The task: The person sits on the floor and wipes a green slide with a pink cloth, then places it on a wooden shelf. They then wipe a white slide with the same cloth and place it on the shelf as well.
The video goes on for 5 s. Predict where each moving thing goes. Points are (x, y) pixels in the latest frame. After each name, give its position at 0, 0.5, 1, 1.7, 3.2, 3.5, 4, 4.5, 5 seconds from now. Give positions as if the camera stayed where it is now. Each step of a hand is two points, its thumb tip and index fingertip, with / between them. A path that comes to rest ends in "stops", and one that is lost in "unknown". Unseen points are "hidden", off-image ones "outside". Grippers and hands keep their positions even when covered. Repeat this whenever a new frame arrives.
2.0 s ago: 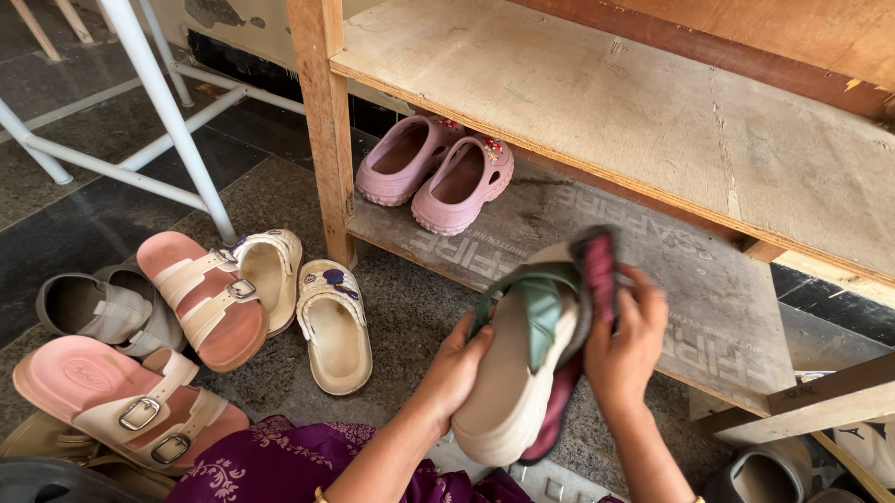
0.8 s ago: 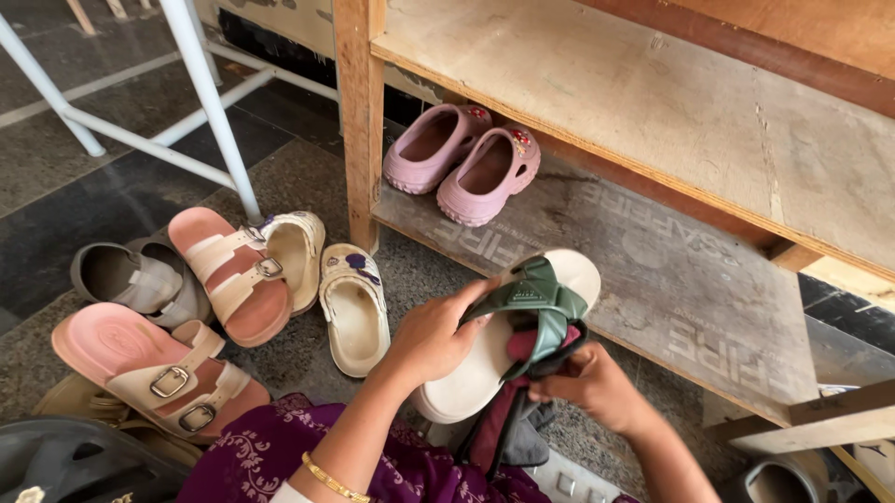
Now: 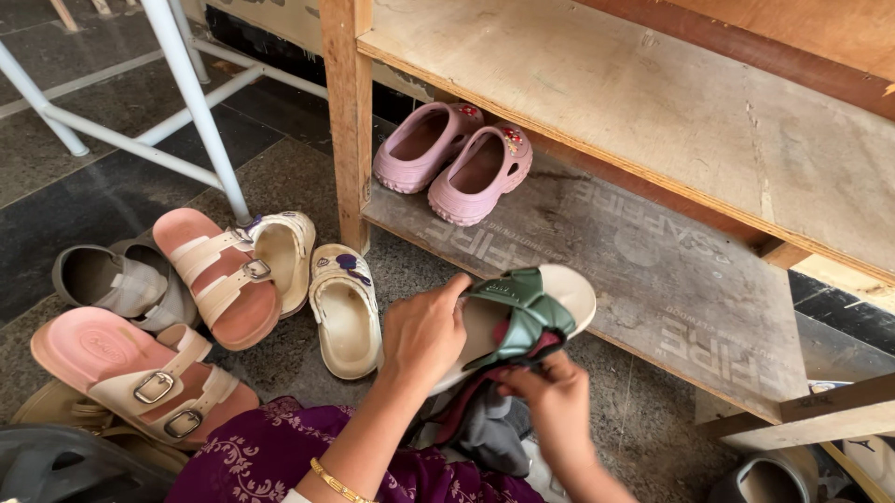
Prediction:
green-strapped slide: (506, 321) (481, 312) (480, 357) (516, 313) (526, 366) (518, 328) (515, 343) (515, 317) (524, 332)
pink and grey cloth: (492, 405) (519, 365) (536, 443) (559, 369) (606, 386) (624, 349) (559, 347) (539, 345) (575, 358)
left hand: (459, 304)/(466, 279) (448, 294)/(458, 271) (467, 324)/(485, 320) (469, 321)/(474, 282) (516, 392)/(533, 298) (515, 354)/(495, 258) (519, 366)/(507, 277) (503, 356)/(502, 273) (515, 363)/(517, 273)
right hand: (514, 374)/(512, 360) (579, 345)/(563, 305) (558, 364)/(534, 385) (564, 333)/(579, 295) (632, 310)/(629, 296) (703, 303)/(675, 295) (571, 318)/(561, 290) (557, 352)/(525, 314) (627, 302)/(608, 295)

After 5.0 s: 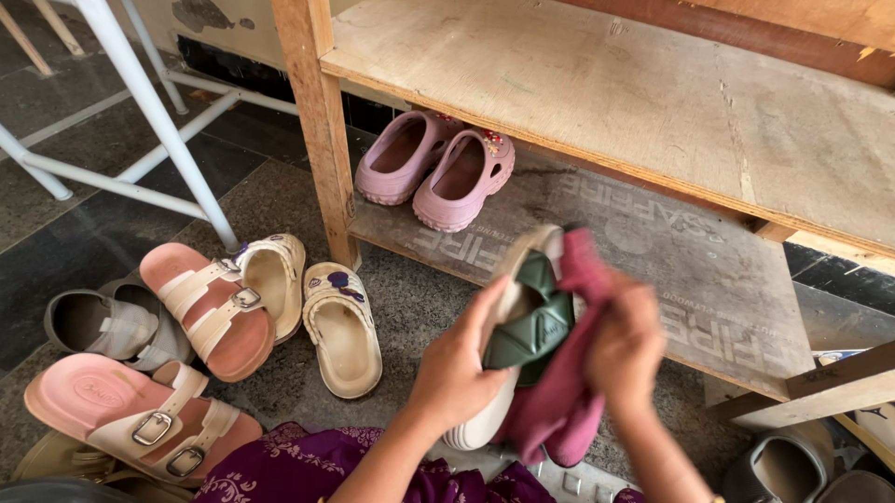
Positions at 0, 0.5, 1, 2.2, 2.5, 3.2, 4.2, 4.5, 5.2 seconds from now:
green-strapped slide: (515, 335) (471, 311) (461, 278) (457, 301) (499, 326) (522, 351) (516, 249) (517, 231) (525, 203)
pink and grey cloth: (571, 356) (522, 387) (488, 341) (532, 410) (544, 391) (580, 411) (535, 416) (532, 403) (535, 395)
left hand: (509, 368)/(502, 276) (463, 321)/(418, 269) (483, 313)/(419, 263) (444, 290)/(412, 252) (474, 312)/(470, 279) (505, 329)/(483, 293) (536, 307)/(492, 262) (522, 283)/(496, 246) (532, 252)/(503, 214)
right hand: (619, 294)/(599, 289) (534, 349)/(516, 328) (474, 389)/(487, 317) (585, 349)/(554, 346) (572, 326)/(559, 300) (590, 323)/(574, 322) (538, 327)/(543, 296) (556, 306)/(552, 295) (564, 296)/(559, 290)

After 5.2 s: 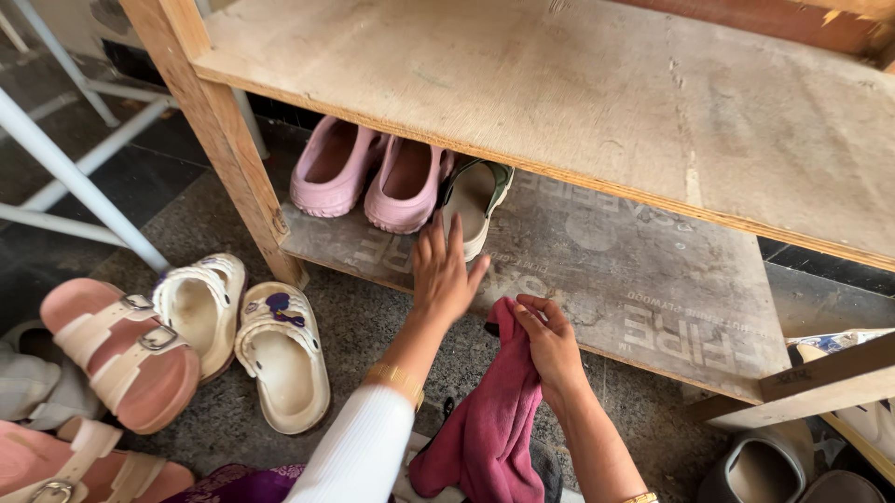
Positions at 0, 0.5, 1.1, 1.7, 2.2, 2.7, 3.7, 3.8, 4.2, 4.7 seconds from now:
pink and grey cloth: (492, 416) (498, 390) (499, 426) (733, 453) (789, 487) (642, 464) (433, 447) (426, 445) (447, 412) (472, 423)
white slide: hidden hidden hidden outside outside outside (483, 395) (497, 409) (518, 423) (546, 369)
left hand: (486, 255)/(452, 215) (514, 395)/(495, 341) (479, 362)/(485, 326) (701, 412)/(700, 369) (751, 418)/(769, 398) (663, 452)/(633, 430) (393, 344)/(373, 303) (393, 348)/(380, 303) (447, 381)/(455, 331) (484, 449)/(515, 417)
right hand: (520, 304)/(516, 296) (525, 333)/(528, 296) (848, 466)/(835, 450) outside outside outside outside/(531, 439) (557, 468)/(597, 388) (541, 491)/(530, 407) (560, 424)/(566, 377)

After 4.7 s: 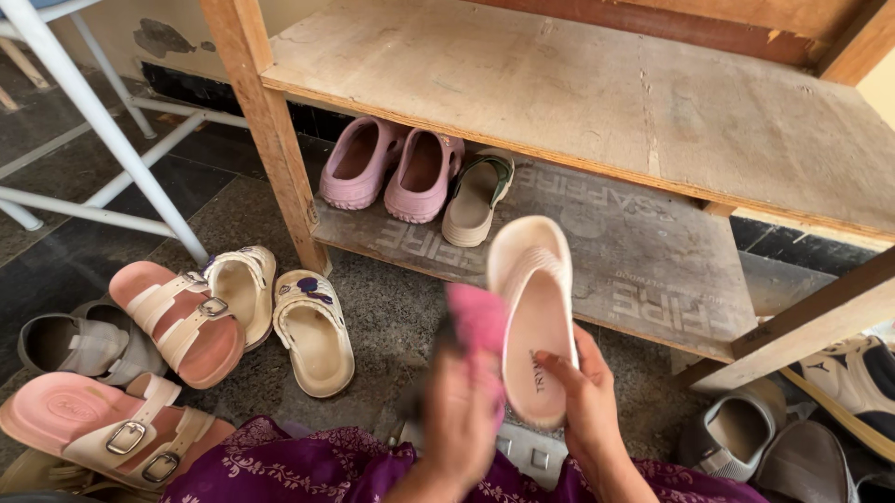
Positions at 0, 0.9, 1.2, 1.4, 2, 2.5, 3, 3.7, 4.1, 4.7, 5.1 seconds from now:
pink and grey cloth: (473, 342) (535, 397) (497, 343) (470, 324) (460, 363) (444, 389) (470, 345) (448, 378) (497, 416) (520, 388) (509, 393)
white slide: (533, 319) (575, 297) (531, 333) (515, 349) (507, 367) (499, 393) (527, 344) (517, 358) (538, 311) (553, 331) (552, 317)
left hand: (482, 357)/(506, 341) (532, 372)/(553, 374) (486, 320)/(494, 286) (500, 249)/(492, 207) (485, 278)/(501, 276) (477, 332)/(482, 347) (462, 303)/(467, 261) (404, 296)/(451, 325) (573, 394)/(558, 345) (570, 394)/(553, 389) (583, 440)/(576, 383)
right hand: (544, 358)/(549, 325) (585, 376)/(592, 312) (551, 397)/(543, 341) (536, 416)/(536, 339) (542, 420)/(532, 346) (544, 438)/(517, 369) (563, 405)/(542, 344) (553, 415)/(532, 355) (566, 374)/(571, 333) (579, 364)/(570, 354) (592, 354)/(573, 341)

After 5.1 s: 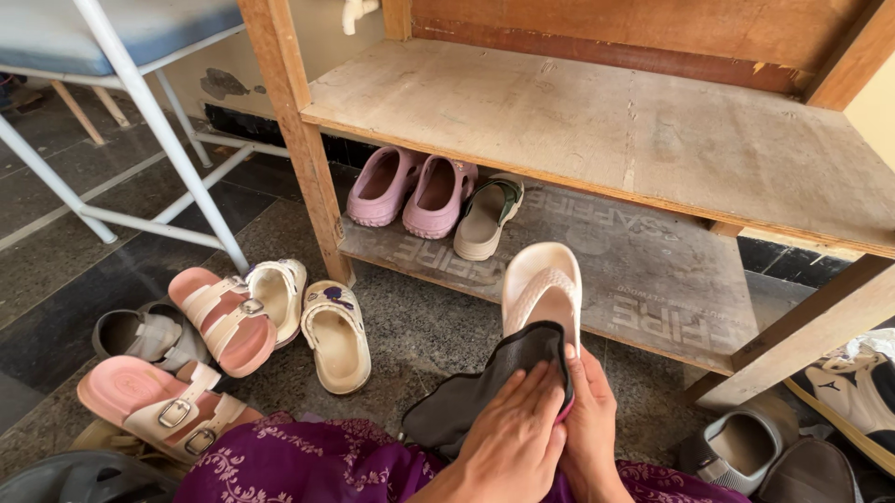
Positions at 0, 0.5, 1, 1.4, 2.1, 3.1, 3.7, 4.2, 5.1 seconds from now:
pink and grey cloth: (496, 384) (484, 378) (490, 379) (525, 361) (526, 369) (497, 316) (459, 350) (491, 384) (531, 421)
white slide: (543, 321) (538, 315) (544, 307) (553, 328) (556, 320) (553, 326) (544, 330) (504, 308) (538, 315)
left hand: (561, 426)/(557, 377) (568, 296)/(563, 296) (576, 352)/(566, 352) (538, 305)/(547, 309) (564, 329)/(554, 298) (523, 290)/(517, 285) (406, 279)/(439, 278) (564, 303)/(534, 287) (541, 362)/(552, 363)
right hand: (576, 354)/(562, 344) (543, 372)/(555, 337) (576, 356)/(562, 341) (574, 348)/(557, 341) (577, 351)/(569, 332) (586, 344)/(567, 324) (577, 349)/(561, 330) (535, 372)/(538, 340) (571, 378)/(571, 331)

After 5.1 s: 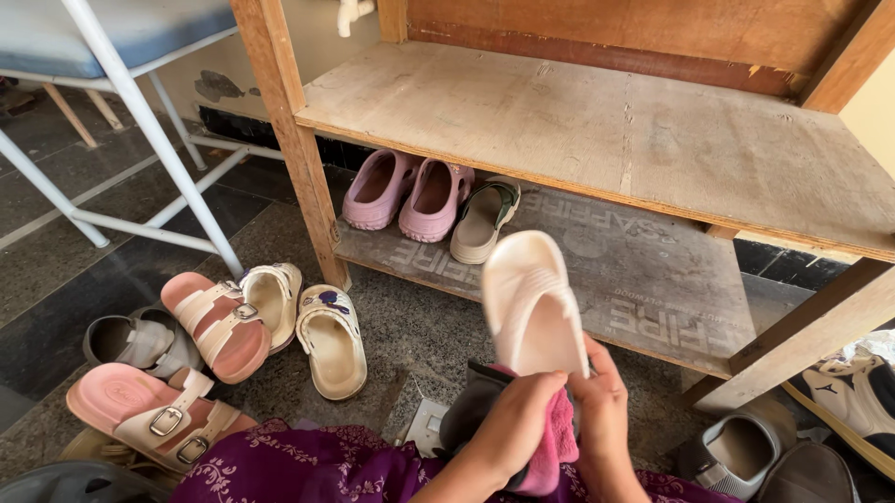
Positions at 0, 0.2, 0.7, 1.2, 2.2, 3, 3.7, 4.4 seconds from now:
green-strapped slide: (484, 219) (484, 219) (484, 219) (484, 219) (468, 218) (494, 196) stops
pink and grey cloth: (529, 426) (476, 368) (472, 339) (469, 369) (463, 373) (443, 354) (443, 346) (449, 391)
white slide: (534, 319) (543, 344) (526, 360) (507, 358) (518, 283) (470, 214) (458, 207) (458, 207)
left hand: (538, 366)/(549, 367) (449, 279)/(485, 272) (514, 341)/(494, 338) (491, 308)/(461, 319) (469, 258)/(464, 255) (410, 269)/(413, 270) (382, 257)/(412, 262) (421, 350)/(429, 353)
right hand: (569, 382)/(569, 334) (568, 397)/(564, 346) (554, 407)/(546, 354) (535, 405)/(531, 357) (542, 315)/(544, 297) (477, 211)/(509, 197) (440, 317)/(445, 285) (450, 367)/(438, 359)

